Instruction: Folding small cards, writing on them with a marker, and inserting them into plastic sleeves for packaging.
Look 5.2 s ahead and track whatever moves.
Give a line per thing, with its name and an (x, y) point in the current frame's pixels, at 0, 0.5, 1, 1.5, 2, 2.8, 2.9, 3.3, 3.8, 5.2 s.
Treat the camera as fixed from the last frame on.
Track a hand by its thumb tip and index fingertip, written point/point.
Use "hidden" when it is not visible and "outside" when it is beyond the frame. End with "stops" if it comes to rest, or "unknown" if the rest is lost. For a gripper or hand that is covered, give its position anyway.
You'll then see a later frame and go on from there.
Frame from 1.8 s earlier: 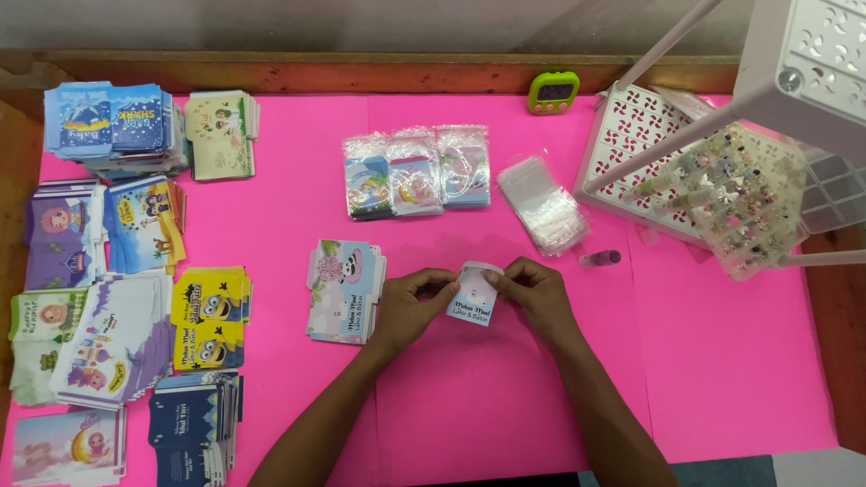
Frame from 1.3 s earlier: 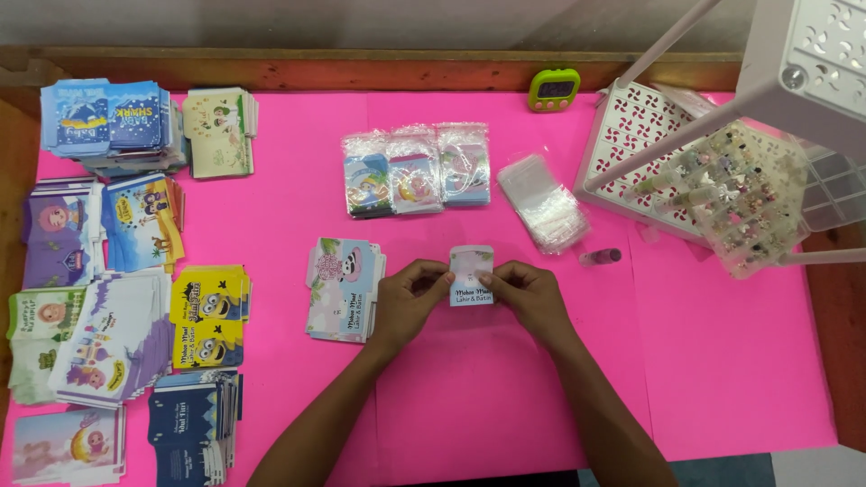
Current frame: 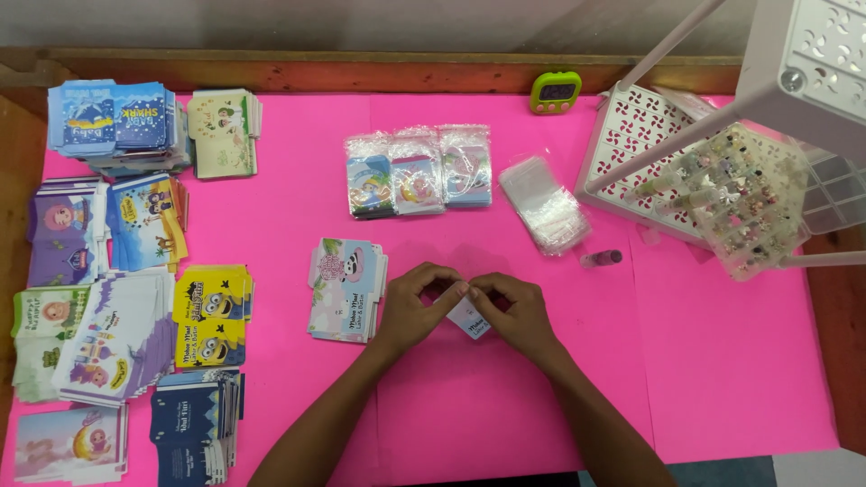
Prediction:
folded panda print card: (468, 315) (462, 324) (437, 272) (476, 293) (471, 331) (459, 281) (473, 274) (486, 270) (487, 267) (479, 321)
left hand: (466, 286)/(462, 279) (458, 286)/(459, 287) (408, 257)/(417, 261) (470, 295)/(468, 278) (467, 290)/(465, 291) (431, 259)/(430, 259) (445, 268)/(439, 266) (460, 283)/(452, 273) (462, 283)/(454, 272) (467, 289)/(465, 283)
right hand: (472, 292)/(466, 288) (471, 294)/(469, 304) (491, 289)/(491, 297) (496, 270)/(480, 290) (473, 299)/(472, 311) (471, 286)/(473, 277) (481, 279)/(484, 270) (477, 286)/(494, 252) (477, 289)/(496, 252) (473, 292)/(465, 291)

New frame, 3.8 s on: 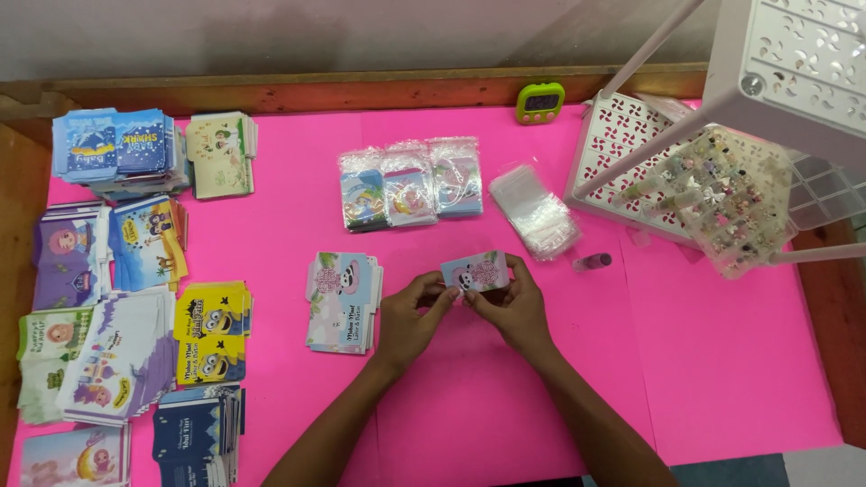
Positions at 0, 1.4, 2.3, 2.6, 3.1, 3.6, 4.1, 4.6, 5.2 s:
folded panda print card: (475, 273) (468, 326) (467, 316) (465, 310) (471, 306) (471, 306) (471, 306) (458, 298) (488, 270)
clear plastic sleeve: hidden hidden hidden hidden (549, 191) (542, 212) (446, 265) (436, 271) (422, 262)
left hand: (454, 290)/(447, 280) (458, 296)/(457, 290) (454, 292)/(452, 276) (458, 303)/(457, 286) (467, 311)/(467, 288) (465, 310)/(466, 289) (402, 278)/(412, 241) (409, 270)/(399, 239) (414, 269)/(393, 235)
right hand: (470, 296)/(487, 259) (465, 299)/(457, 298) (513, 254)/(524, 230) (499, 260)/(527, 230) (500, 257)/(525, 229) (489, 245)/(521, 216) (450, 323)/(447, 289) (450, 307)/(465, 271) (492, 268)/(498, 250)

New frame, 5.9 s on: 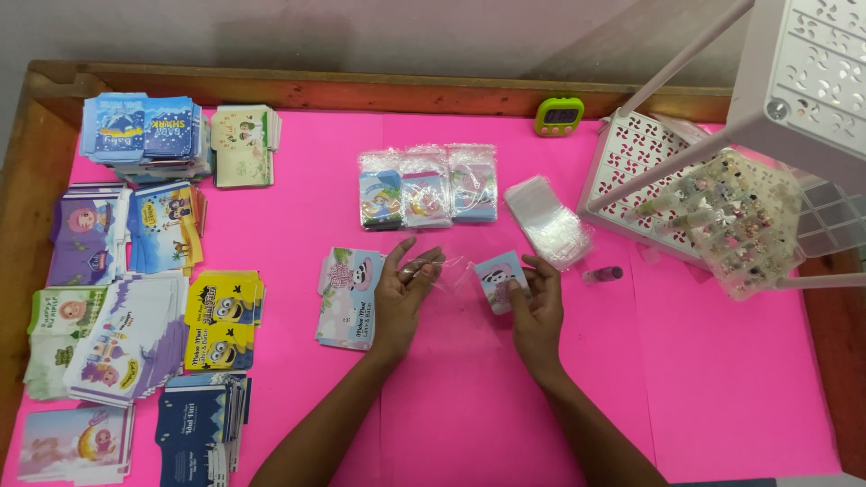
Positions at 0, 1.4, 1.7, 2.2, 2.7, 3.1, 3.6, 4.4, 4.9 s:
folded panda print card: (502, 281) (467, 280) (464, 276) (463, 274) (471, 272) (471, 273) (472, 275) stops
clear plastic sleeve: (438, 275) (446, 273) (452, 275) (460, 272) (482, 281) stops
left hand: (430, 268)/(410, 239) (443, 278)/(420, 245) (453, 282)/(430, 245) (468, 298)/(446, 259) (454, 282)/(451, 283) (449, 279)/(446, 273) (440, 275)/(441, 266) stops
right hand: (512, 284)/(524, 258) (486, 295)/(494, 258) (486, 294)/(493, 270) (483, 298)/(499, 265) (484, 293)/(500, 263) (483, 293)/(501, 264) (489, 291)/(506, 261) stops

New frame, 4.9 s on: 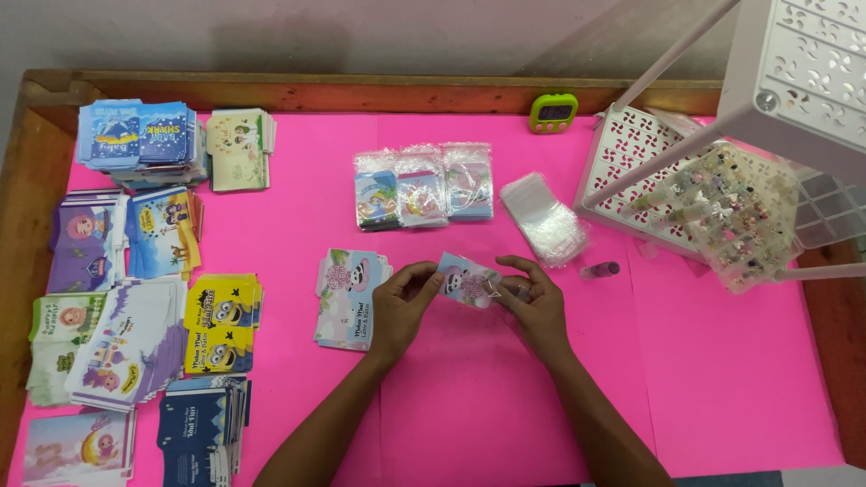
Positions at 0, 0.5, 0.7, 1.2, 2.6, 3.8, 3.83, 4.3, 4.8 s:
folded panda print card: (467, 280) (463, 282) (470, 282) (469, 288) (472, 275) (465, 271) (466, 272) (473, 259) (467, 191)
clear plastic sleeve: (478, 284) (472, 284) (479, 284) (478, 291) (470, 267) (465, 261) (466, 263) (473, 252) (467, 184)
left hand: (442, 276)/(440, 266) (438, 275)/(436, 266) (444, 279)/(444, 270) (441, 281)/(441, 273) (460, 288)/(454, 284) (456, 286)/(449, 285) (456, 286)/(449, 285) (442, 277)/(443, 272) (443, 286)/(446, 277)
right hand: (489, 288)/(499, 259) (502, 276)/(500, 269) (514, 270)/(510, 268) (512, 269)/(522, 255) (487, 283)/(491, 275) (476, 294)/(483, 281) (476, 294)/(483, 282) (490, 281)/(491, 274) (481, 214)/(489, 205)

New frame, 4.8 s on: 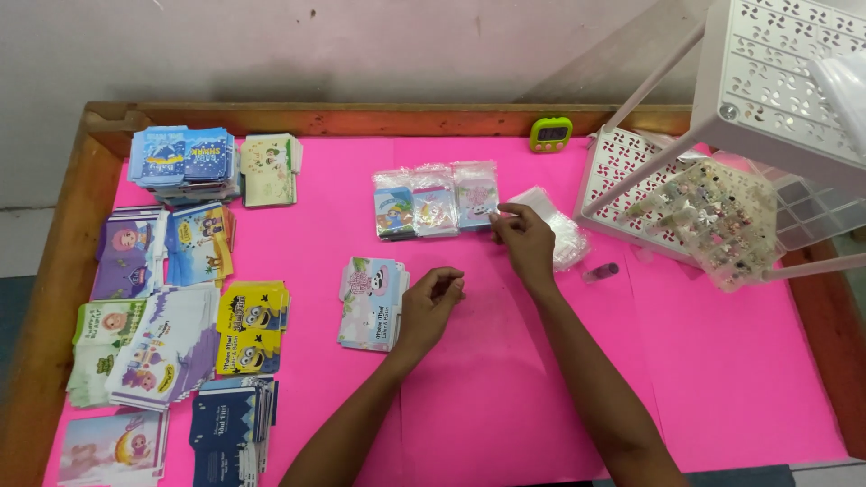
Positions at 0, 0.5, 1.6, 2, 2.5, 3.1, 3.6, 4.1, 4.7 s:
unfolded panda print card with white back: (369, 303) (369, 303) (371, 303) (371, 304) (427, 267) (498, 276) (459, 283) (462, 290) (460, 291)
small purple glue marker: (602, 272) (602, 272) (602, 272) (602, 272) (602, 272) (612, 271) (518, 283) (509, 308) (507, 316)
left hand: (460, 282)/(461, 275) (464, 284)/(468, 280) (376, 262)/(375, 259) (382, 260)/(381, 255) (433, 286)/(432, 287) (488, 318)/(489, 300) (477, 305)/(476, 276) (463, 304)/(472, 290) (468, 310)/(473, 293)
right hand: (492, 217)/(499, 210) (499, 216)/(509, 220) (491, 299)/(488, 296) (490, 299)/(488, 296) (533, 277)/(551, 265) (597, 265)/(616, 267) (514, 282)/(508, 264) (493, 308)/(500, 297) (492, 316)/(498, 305)

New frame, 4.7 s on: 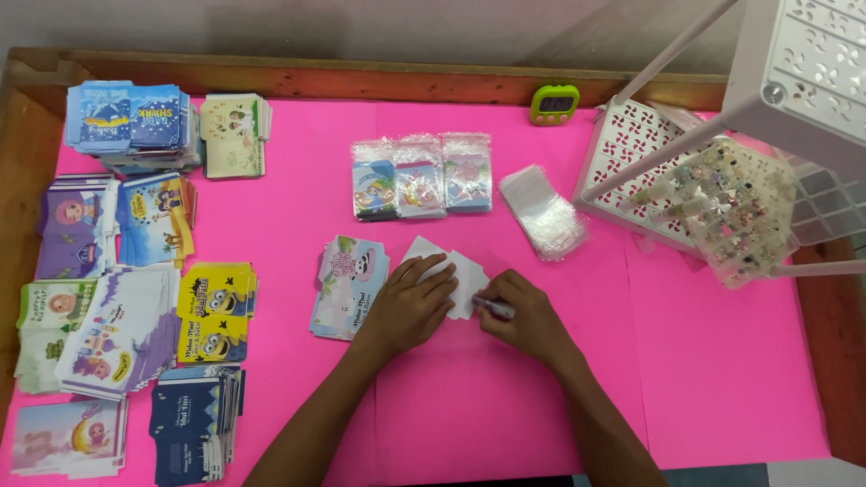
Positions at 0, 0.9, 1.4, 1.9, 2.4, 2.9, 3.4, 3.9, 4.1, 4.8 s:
small purple glue marker: (494, 307) (468, 263) (484, 308) (483, 321) (465, 266) (478, 273) (490, 305) (493, 297) (483, 275) (485, 278)
right hand: (477, 310)/(484, 298) (453, 264)/(460, 254) (469, 305)/(476, 298) (466, 327)/(472, 313) (449, 268)/(456, 256) (460, 277)/(470, 266) (472, 310)/(481, 296) (472, 303)/(484, 288) (466, 279)/(474, 267) (468, 281)/(478, 269)

